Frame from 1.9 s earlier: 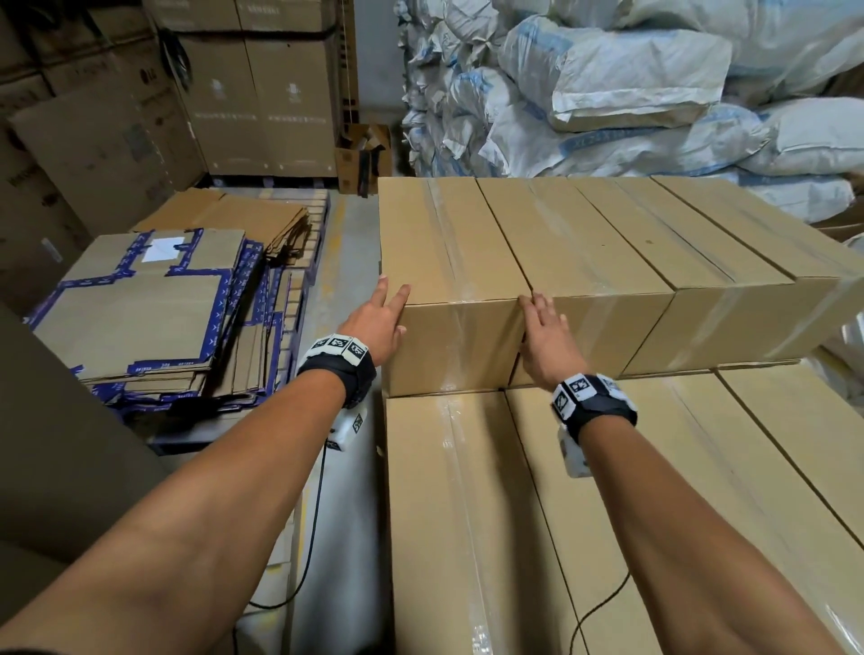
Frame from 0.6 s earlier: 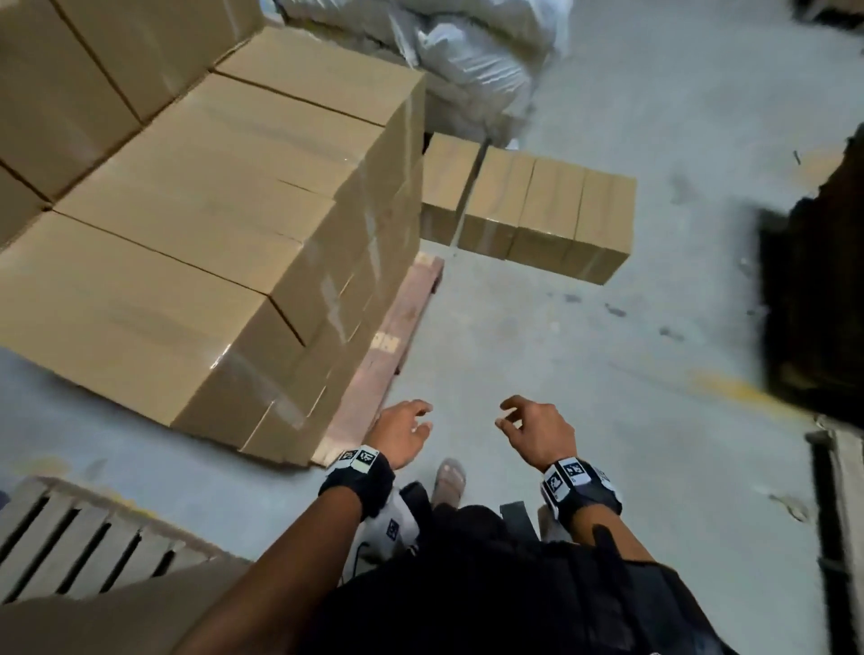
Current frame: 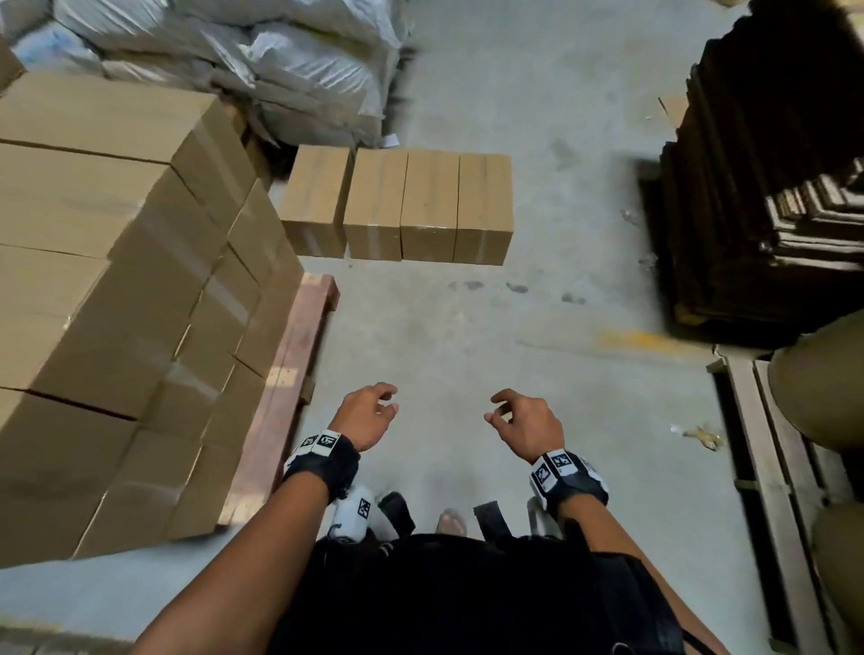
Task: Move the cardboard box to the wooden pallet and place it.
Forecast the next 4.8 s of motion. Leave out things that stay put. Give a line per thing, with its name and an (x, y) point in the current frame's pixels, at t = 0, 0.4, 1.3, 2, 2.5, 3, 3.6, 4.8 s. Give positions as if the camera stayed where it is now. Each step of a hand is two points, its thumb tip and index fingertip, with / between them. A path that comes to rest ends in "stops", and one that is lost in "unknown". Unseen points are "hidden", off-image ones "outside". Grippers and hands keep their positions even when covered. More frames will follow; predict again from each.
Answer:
taped brown cardboard box: (485, 205) (485, 205) (485, 205) (485, 205) (485, 205) (485, 205) (490, 204) (503, 184)
left hand: (394, 406)/(395, 392) (431, 334)/(432, 326) (477, 163)/(477, 164) (481, 155)/(482, 156) (476, 187)/(475, 185) (472, 190)/(469, 179) (480, 195)/(477, 181) (495, 171)/(491, 159)
right hand: (487, 413)/(492, 401) (523, 338)/(524, 333) (532, 157)/(532, 152) (518, 157)/(518, 152) (500, 185)/(499, 183) (492, 188)/(498, 179) (502, 193)/(505, 184) (515, 174)/(518, 164)

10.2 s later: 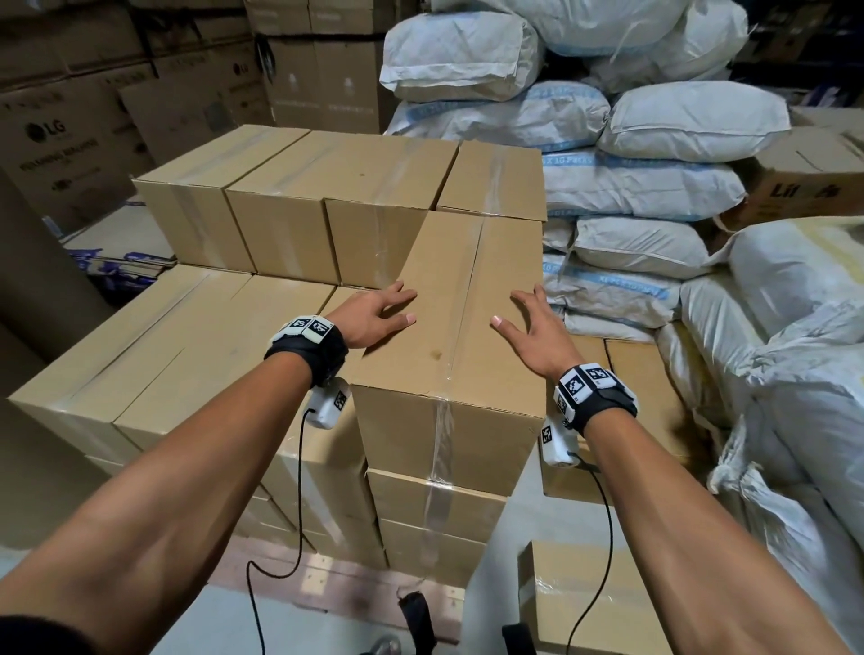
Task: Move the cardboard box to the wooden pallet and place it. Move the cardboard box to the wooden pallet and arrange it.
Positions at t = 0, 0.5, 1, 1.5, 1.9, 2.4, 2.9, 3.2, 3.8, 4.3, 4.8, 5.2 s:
left hand: (414, 316)/(415, 290) (395, 342)/(398, 314) (382, 368)/(387, 340) (505, 620)/(525, 603) outside outside outside outside outside outside outside outside
right hand: (493, 319)/(513, 294) (496, 356)/(536, 331) (487, 395)/(528, 379) (547, 643)/(557, 622) outside outside outside outside outside outside outside outside

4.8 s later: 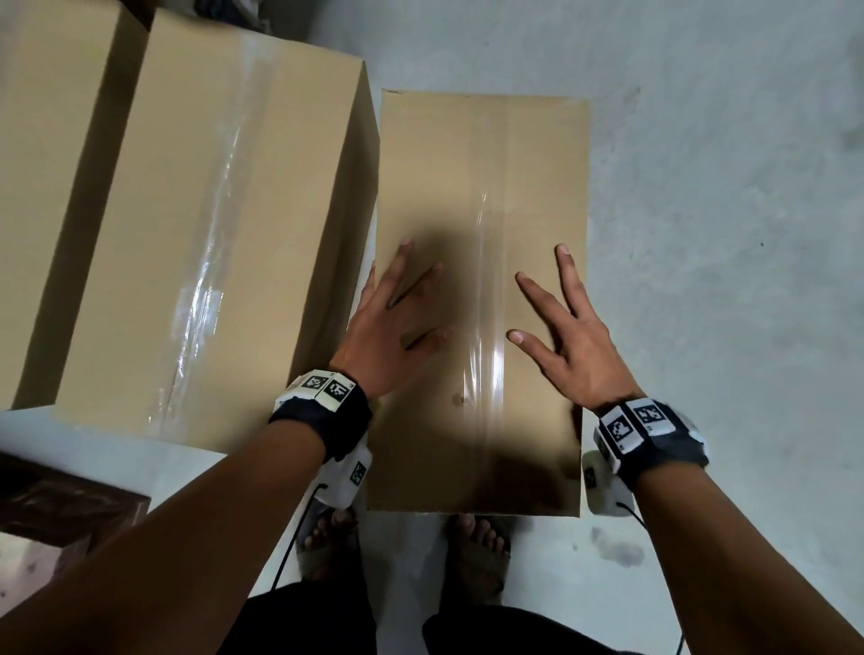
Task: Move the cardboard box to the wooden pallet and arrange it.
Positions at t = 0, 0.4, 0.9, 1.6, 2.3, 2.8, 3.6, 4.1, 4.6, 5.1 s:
taped brown cardboard box: (482, 304) (503, 363) hidden hidden hidden hidden hidden hidden hidden hidden
left hand: (448, 332)/(437, 250) (446, 400)/(435, 318) unknown
right hand: (515, 331)/(524, 276) (562, 413)/(565, 333) unknown

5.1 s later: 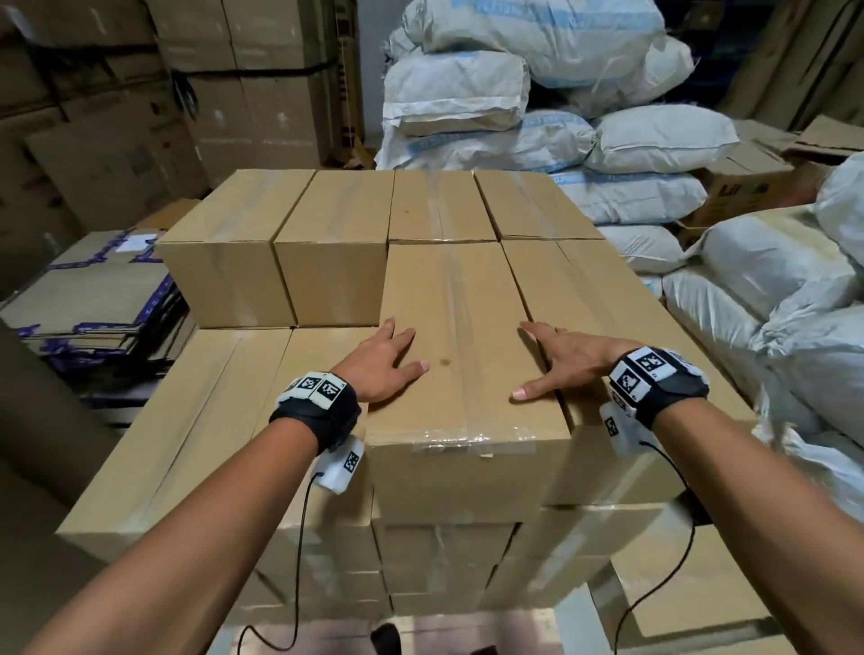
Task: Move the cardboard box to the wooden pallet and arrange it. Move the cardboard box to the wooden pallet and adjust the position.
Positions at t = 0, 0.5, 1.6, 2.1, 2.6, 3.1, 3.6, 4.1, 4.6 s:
taped brown cardboard box: (462, 365) (458, 383) (461, 418) stops
left hand: (427, 362)/(410, 326) (440, 459)/(438, 379) (543, 531)/(544, 504) outside outside outside outside outside outside
right hand: (517, 396)/(524, 321) (543, 459)/(552, 368) (607, 552)/(603, 533) outside outside outside outside outside outside

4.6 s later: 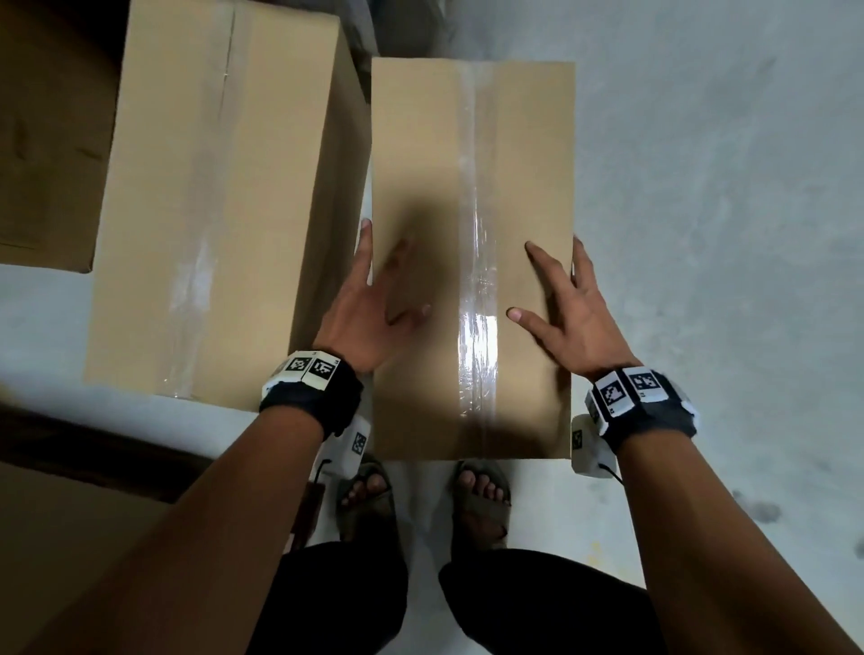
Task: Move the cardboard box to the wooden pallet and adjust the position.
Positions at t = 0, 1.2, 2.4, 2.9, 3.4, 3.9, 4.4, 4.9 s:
taped brown cardboard box: (473, 259) (523, 368) hidden hidden hidden hidden hidden hidden
left hand: (426, 312)/(410, 238) (466, 393)/(440, 273) unknown
right hand: (511, 309)/(532, 243) (575, 425)/(593, 307) unknown

